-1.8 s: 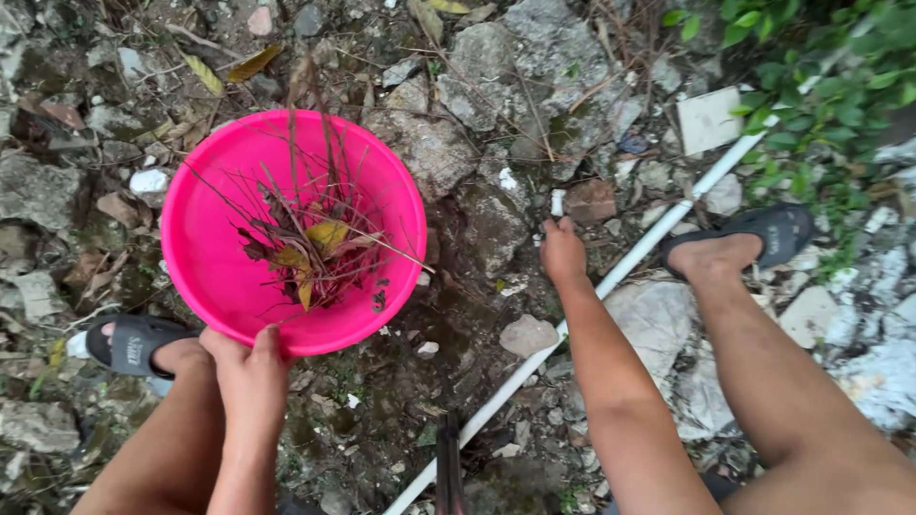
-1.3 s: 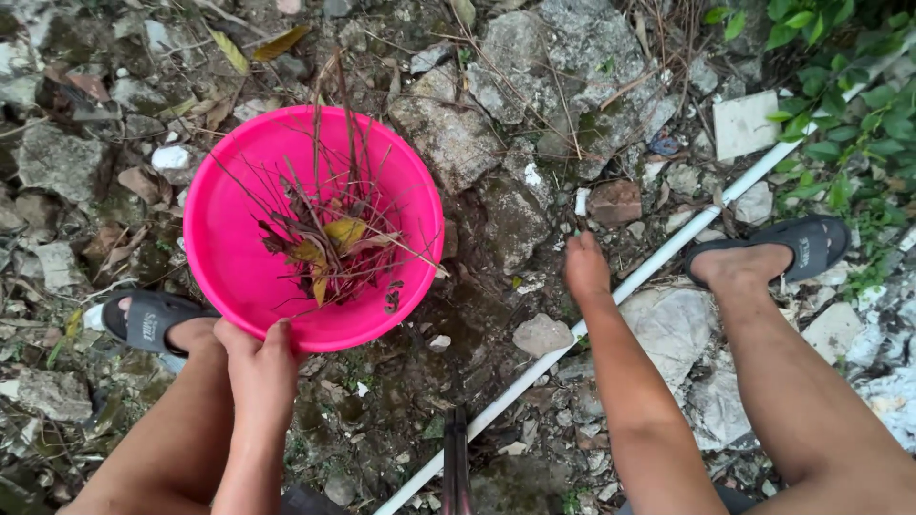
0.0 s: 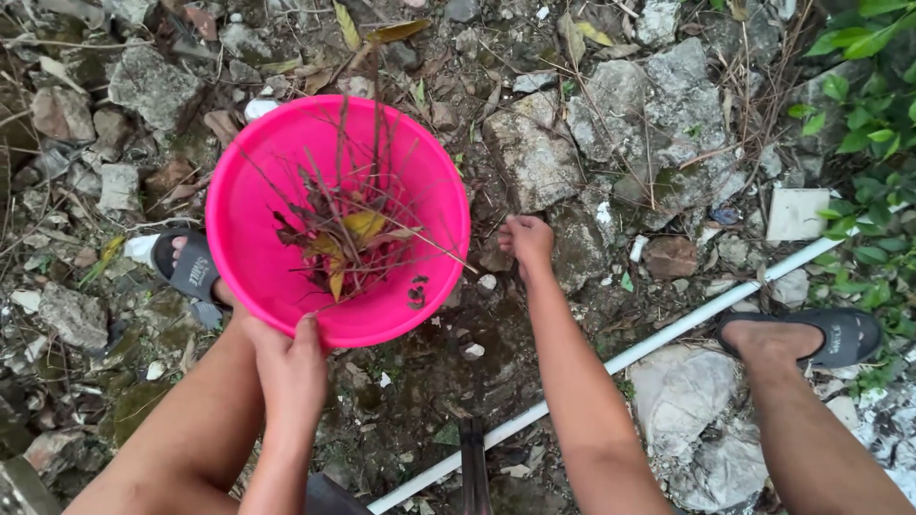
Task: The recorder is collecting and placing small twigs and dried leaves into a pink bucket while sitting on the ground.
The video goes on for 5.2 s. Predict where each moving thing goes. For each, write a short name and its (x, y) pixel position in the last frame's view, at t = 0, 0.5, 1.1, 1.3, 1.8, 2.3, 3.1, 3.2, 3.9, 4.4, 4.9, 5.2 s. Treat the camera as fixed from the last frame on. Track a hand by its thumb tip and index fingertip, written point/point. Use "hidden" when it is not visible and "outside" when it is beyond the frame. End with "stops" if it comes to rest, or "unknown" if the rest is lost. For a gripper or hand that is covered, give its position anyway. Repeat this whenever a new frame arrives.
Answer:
pink plastic bucket: (338, 222) (365, 238) (373, 249) (373, 255) (377, 255) (394, 261) (401, 280) (400, 276) stops
long curved twig: hidden hidden (844, 289) (856, 273) hidden hidden hidden hidden hidden hidden hidden hidden
thin straight twig: hidden hidden hidden hidden hidden hidden hidden hidden hidden hidden (734, 281) (792, 222)
left hand: (305, 315)/(280, 302) (321, 316)/(291, 303) (329, 312)/(302, 309) (331, 313)/(305, 311) (335, 313)/(309, 309) (345, 313)/(320, 306) (331, 321)/(311, 305) (330, 320)/(311, 307) (332, 321)/(310, 304) (338, 319)/(314, 303) (348, 318)/(319, 300) (349, 314)/(322, 298)
right hand: (510, 215)/(506, 219) (607, 276)/(600, 263) outside/(893, 466) outside (594, 510)/(589, 509) (390, 323)/(401, 320) (424, 277)/(432, 272) (568, 193)/(589, 191) (496, 248)/(485, 256) (636, 222)/(651, 187) (823, 272)/(793, 264) (914, 199)/(883, 209)

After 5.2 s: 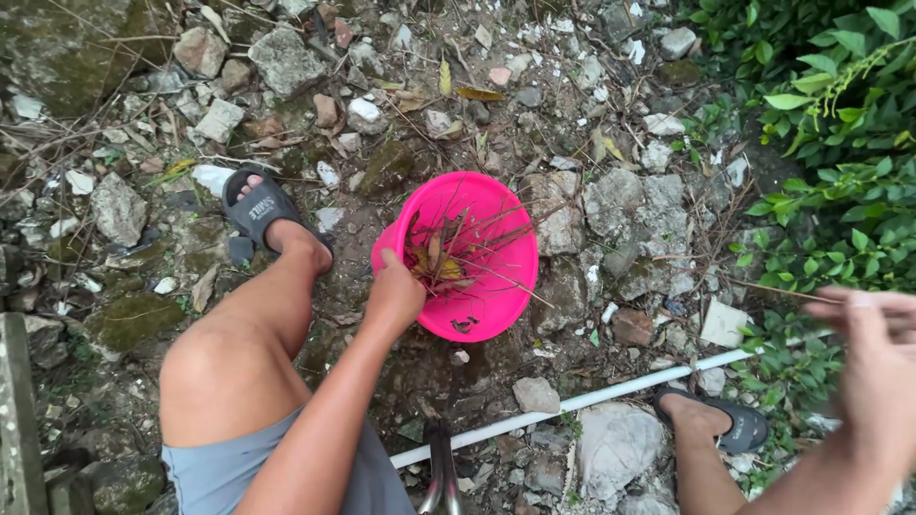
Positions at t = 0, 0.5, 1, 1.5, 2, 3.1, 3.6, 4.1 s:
pink plastic bucket: (464, 257) (466, 254) (464, 242) (472, 248) (488, 259) (458, 239) (459, 244) (456, 249)
long thin brown twig: hidden hidden hidden hidden hidden (610, 187) (549, 234) (635, 321)
left hand: (411, 280)/(391, 261) (418, 274)/(401, 259) (414, 272)/(396, 259) (413, 280)/(393, 268) (431, 291)/(412, 274) (412, 293)/(391, 268) (410, 294)/(387, 278) (405, 300)/(385, 286)
right hand: (867, 293)/(845, 297) (461, 234)/(463, 227) (404, 262)/(401, 254) (593, 288)/(571, 290) (576, 251)/(563, 242) (609, 221)/(608, 212) (588, 259)/(601, 257) (669, 345)/(685, 343)

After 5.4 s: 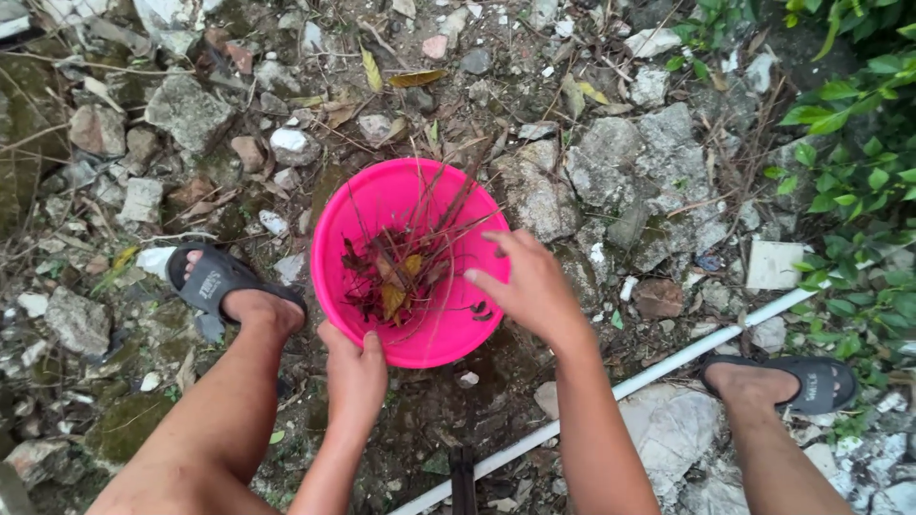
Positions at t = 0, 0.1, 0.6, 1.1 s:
pink plastic bucket: (411, 263) (411, 266) (391, 258) (396, 253)
short dark twig: hidden hidden (570, 133) (569, 162)
right hand: (469, 275)/(485, 235) (485, 257)/(491, 242) (553, 173)/(558, 153) (555, 197)/(553, 187)

